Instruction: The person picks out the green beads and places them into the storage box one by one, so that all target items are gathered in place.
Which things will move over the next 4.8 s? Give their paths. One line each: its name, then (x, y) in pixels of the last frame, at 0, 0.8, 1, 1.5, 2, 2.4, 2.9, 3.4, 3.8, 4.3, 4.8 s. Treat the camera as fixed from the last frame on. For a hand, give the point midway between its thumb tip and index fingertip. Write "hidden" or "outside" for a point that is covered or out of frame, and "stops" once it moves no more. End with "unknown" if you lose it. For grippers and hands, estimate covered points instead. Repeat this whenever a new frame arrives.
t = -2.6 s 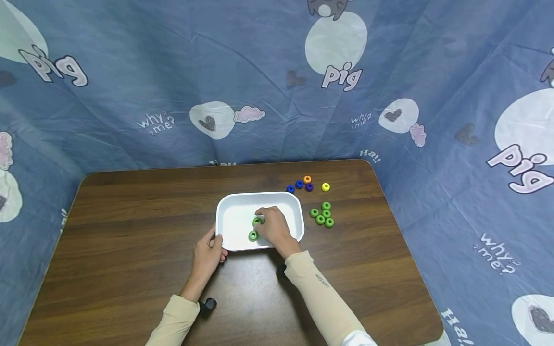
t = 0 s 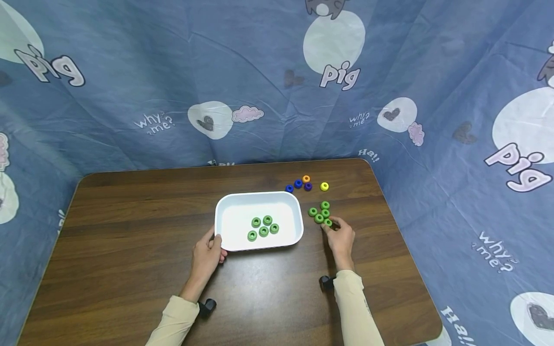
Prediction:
green bead: (328, 222) (329, 222) (329, 217) (309, 209) (283, 212) (277, 216) (275, 218) (271, 220) stops
right hand: (317, 220) (319, 220) (318, 215) (299, 208) (273, 211) (266, 215) (264, 217) (260, 219) (261, 217) (287, 202) (318, 213)

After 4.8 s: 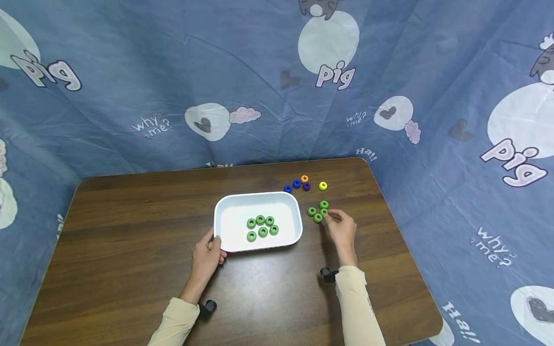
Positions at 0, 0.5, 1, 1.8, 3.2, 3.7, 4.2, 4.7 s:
green bead: (318, 217) (318, 218) (317, 218) (316, 218) (322, 210) (307, 205) (285, 213) (278, 219)
right hand: (317, 212) (311, 218) (308, 217) (307, 217) (312, 209) (298, 205) (275, 212) (268, 219)

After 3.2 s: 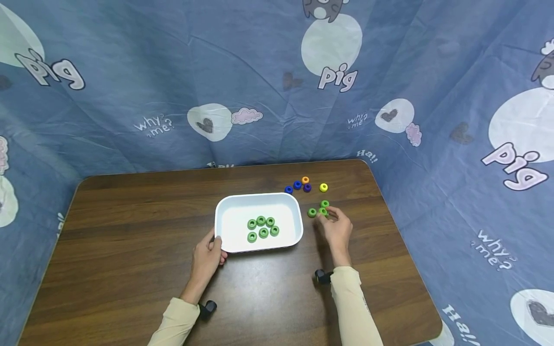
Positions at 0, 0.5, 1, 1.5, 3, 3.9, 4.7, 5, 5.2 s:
green bead: (323, 211) (308, 206) (286, 214) (278, 220) (273, 222) stops
right hand: (313, 211) (299, 206) (276, 213) (269, 220) (265, 221) (304, 208) (303, 211) stops

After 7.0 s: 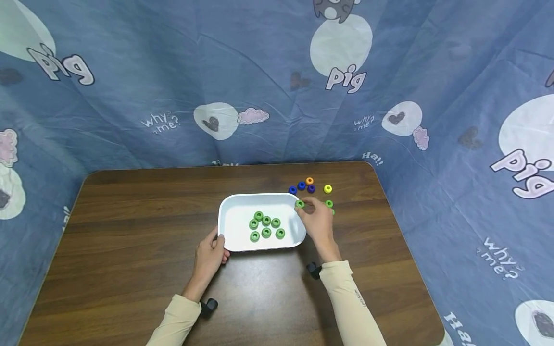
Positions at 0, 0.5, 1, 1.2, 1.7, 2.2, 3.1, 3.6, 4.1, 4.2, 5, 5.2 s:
green bead: (299, 204) (281, 211) (274, 213) stops
green bead: (332, 211) (332, 211) (332, 211) (332, 211) (332, 211) (332, 211) (332, 211) (329, 212) (329, 211) (329, 211) (325, 203) (315, 199)
right hand: (291, 203) (272, 211) (265, 212) (265, 212) (265, 213) (271, 205) (321, 207) (320, 211) (320, 210) (319, 210) (315, 203) (305, 199)

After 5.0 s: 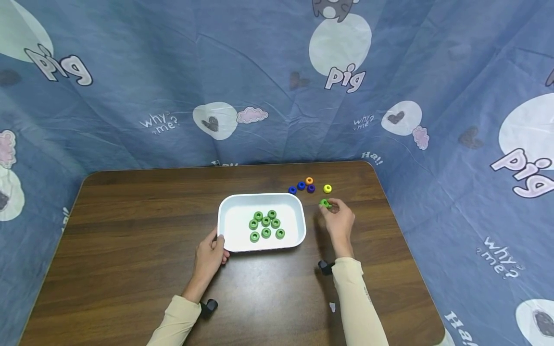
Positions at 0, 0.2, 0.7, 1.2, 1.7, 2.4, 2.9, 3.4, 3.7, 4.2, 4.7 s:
green bead: (325, 203) (314, 199) (286, 208) (281, 215) (276, 213) stops
right hand: (315, 203) (304, 199) (277, 209) (271, 213) (267, 212) (266, 214) (269, 210) (304, 194) (317, 198) (319, 203) (318, 202)

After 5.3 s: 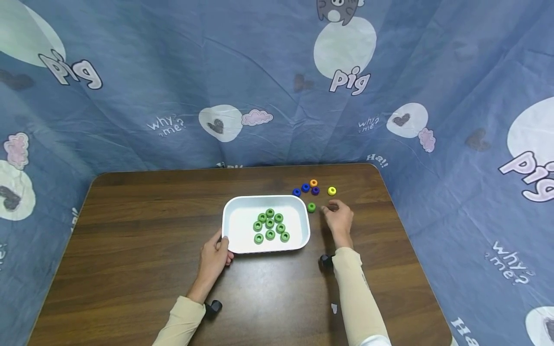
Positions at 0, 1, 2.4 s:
green bead: (312, 207) (315, 202) (286, 219)
right hand: (316, 204) (304, 201) (276, 218)

